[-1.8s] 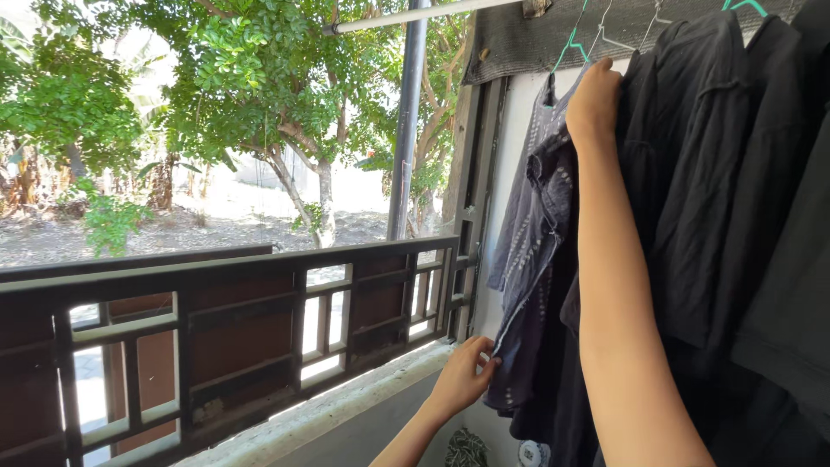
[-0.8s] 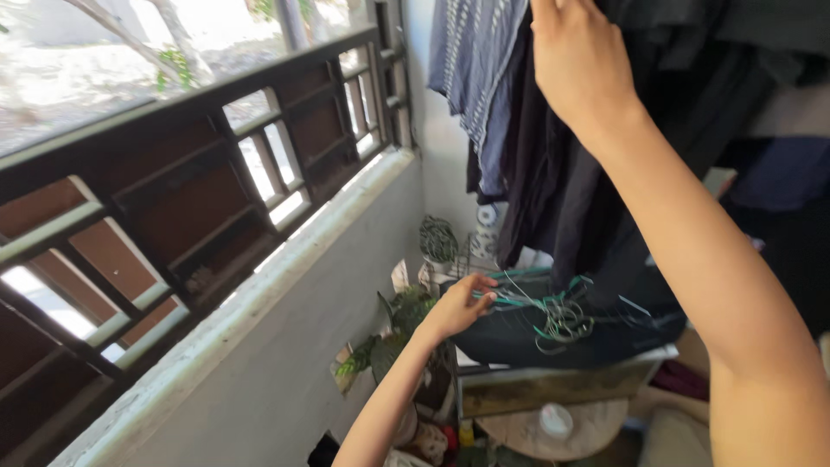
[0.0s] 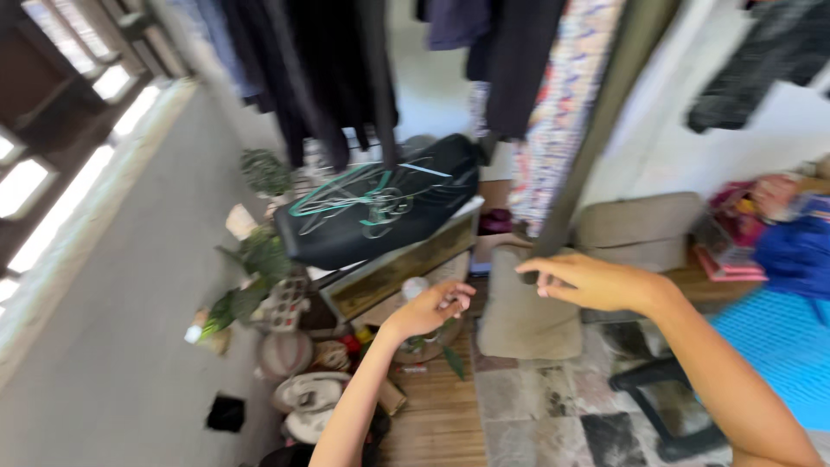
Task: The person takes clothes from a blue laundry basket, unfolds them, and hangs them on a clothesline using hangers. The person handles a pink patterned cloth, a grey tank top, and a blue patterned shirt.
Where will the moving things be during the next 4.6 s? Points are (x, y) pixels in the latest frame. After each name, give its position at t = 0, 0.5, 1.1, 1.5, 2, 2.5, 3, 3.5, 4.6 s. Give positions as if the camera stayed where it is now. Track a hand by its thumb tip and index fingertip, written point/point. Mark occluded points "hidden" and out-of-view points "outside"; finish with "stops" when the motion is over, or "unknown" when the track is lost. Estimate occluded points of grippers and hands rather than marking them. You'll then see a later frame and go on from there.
brown garment: hidden outside outside outside outside outside (821, 409) (829, 426) outside
left hand: (456, 306)/(471, 292) (680, 396)/(693, 389) (797, 395)/(810, 394) (824, 344)/outside outside (791, 348)/(798, 338) (773, 349)/(778, 335) (773, 349)/(778, 336) (757, 348)/(757, 335)
right hand: (551, 292)/(521, 270) outside outside outside outside outside (794, 400)/(771, 380) (799, 402)/(772, 389) (780, 360)/(780, 347)

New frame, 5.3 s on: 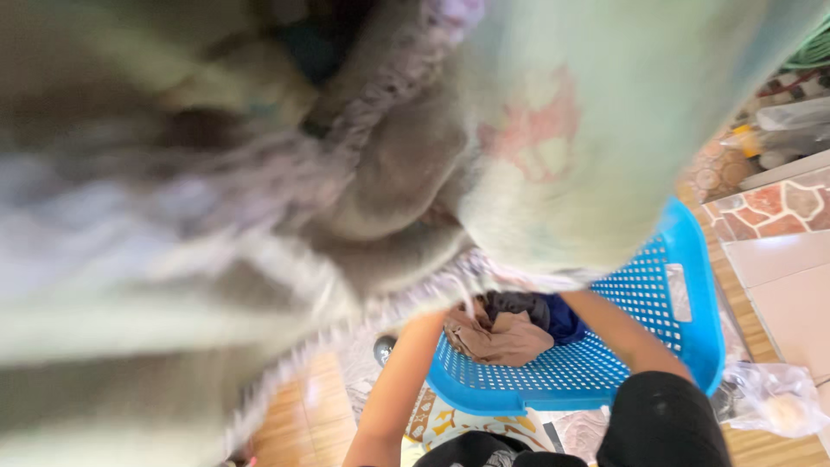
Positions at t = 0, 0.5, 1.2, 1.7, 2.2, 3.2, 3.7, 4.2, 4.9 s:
blue patterned shorts: (516, 306) (565, 265) (611, 269) (580, 292) (546, 296) (589, 311) (542, 354) (593, 331) (588, 302)
dark blue garment: (564, 319) (531, 261) (605, 350) stops
left hand: (462, 261)/(468, 247) (463, 250)/(467, 242) (477, 264)/(490, 257) (490, 303)/(495, 278) (468, 279)/(469, 267) (439, 287)/(426, 279) (542, 332)/(530, 308) (561, 336)/(558, 315) (528, 298)/(542, 284)
right hand: (510, 277)/(518, 262) (584, 285)/(572, 260) (643, 270)/(635, 265) (662, 321)/(635, 277) (651, 308)/(611, 275) (704, 317)/(697, 291) (667, 371)/(638, 347) (648, 310)/(636, 285) (642, 330)/(646, 271)

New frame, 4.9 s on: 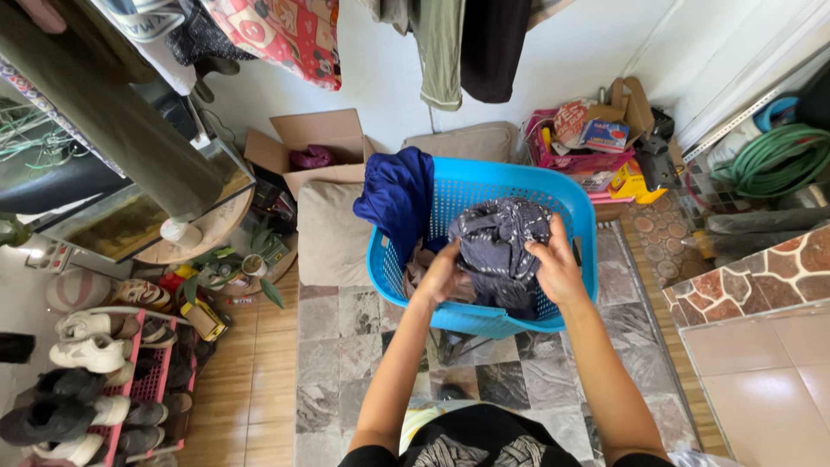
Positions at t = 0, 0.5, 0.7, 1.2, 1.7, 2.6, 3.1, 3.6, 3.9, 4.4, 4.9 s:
blue patterned shorts: (501, 244) (484, 256) (493, 256) (496, 251) (335, 271) (180, 297) (157, 325) (89, 319) (128, 276) (110, 246) (97, 216)
left hand: (458, 243)/(473, 241) (443, 236)/(462, 234) (456, 251)/(459, 239) (430, 244)/(448, 232) (302, 298)/(293, 253) (126, 364)/(122, 343) (71, 381)/(86, 358) (64, 306)/(83, 281) (67, 274)/(84, 261) (41, 245)/(50, 232) (50, 230)/(44, 220)
right hand: (526, 245)/(536, 205) (518, 260)/(524, 231) (545, 253)/(541, 224) (543, 269)/(538, 218) (420, 263)/(420, 242) (220, 227)/(214, 220) (198, 245)/(190, 240) (136, 307)/(126, 306) (138, 287)/(131, 281) (147, 237)/(140, 241) (133, 218)/(129, 214)

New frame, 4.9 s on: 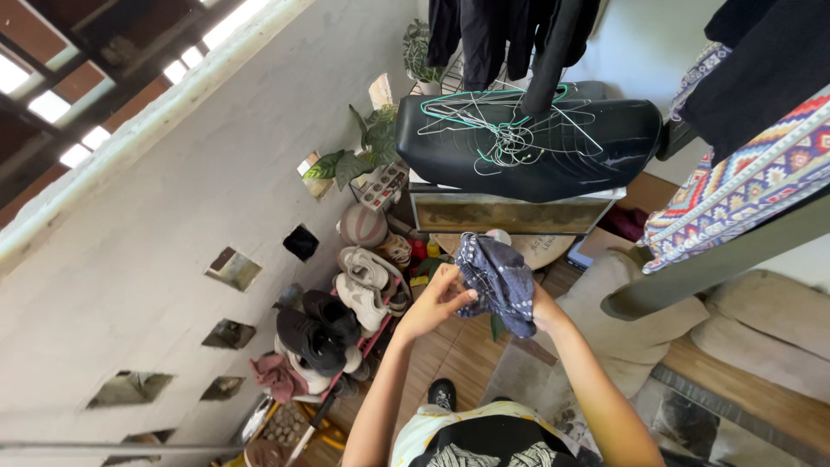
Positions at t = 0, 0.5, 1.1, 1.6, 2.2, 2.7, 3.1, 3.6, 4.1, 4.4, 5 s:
blue patterned shorts: (495, 280) (470, 280) (462, 341) outside (489, 373) (441, 374) (415, 265) (371, 226) (380, 202) (376, 209) (362, 201)
left hand: (475, 294)/(471, 276) (403, 254)/(408, 231) (504, 418)/(517, 367) (489, 398)/(496, 371) (440, 377)/(440, 354) (416, 289)/(421, 278) (366, 235)/(373, 217) (369, 201)/(376, 181) (364, 184)/(367, 166) (367, 185)/(369, 168) (351, 181)/(351, 166)
right hand: (507, 285)/(498, 272) (582, 290)/(586, 281) (510, 381)/(525, 342) outside outside/(534, 440) (509, 361)/(486, 337) (449, 286)/(436, 265) (505, 172)/(502, 166) (510, 134)/(515, 129) (504, 137)/(508, 133) (444, 103)/(446, 101)

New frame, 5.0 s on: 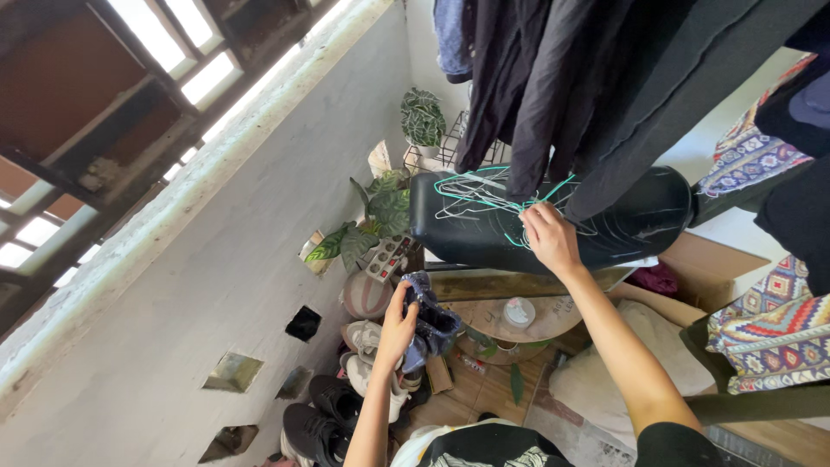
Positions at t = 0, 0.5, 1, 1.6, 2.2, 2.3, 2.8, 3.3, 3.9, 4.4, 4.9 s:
blue patterned shorts: (429, 324) (410, 356) (402, 398) (495, 450) outside outside outside outside outside outside outside
white wire hanger: (499, 208) (402, 280) (458, 346) (562, 418) outside outside outside outside outside stops
left hand: (415, 303)/(409, 282) (400, 308)/(400, 294) (421, 363)/(417, 343) (490, 418)/(487, 380) (562, 465)/(556, 434) outside/(564, 436) outside outside outside outside outside
right hand: (522, 217)/(525, 215) (473, 279)/(474, 279) (501, 336)/(493, 337) (610, 446)/(604, 463) outside outside outside outside outside outside outside

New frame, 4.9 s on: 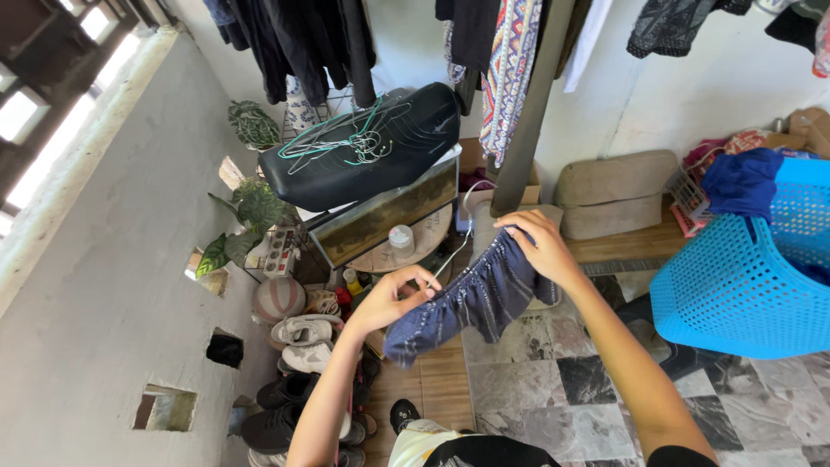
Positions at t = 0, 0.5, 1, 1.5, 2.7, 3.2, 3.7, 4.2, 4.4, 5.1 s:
blue patterned shorts: (467, 296) (391, 332) (373, 235) (284, 188) outside outside outside outside outside outside
white wire hanger: (462, 249) (383, 207) (314, 167) (157, 36) outside outside outside outside outside hidden
left hand: (428, 294)/(433, 289) (405, 251)/(395, 255) (374, 191)/(346, 191) (266, 57)/(233, 64) outside outside outside outside outside outside
right hand: (509, 231)/(501, 222) (463, 254)/(445, 245) (391, 246)/(381, 206) (311, 107)/(305, 94) outside outside outside outside outside outside

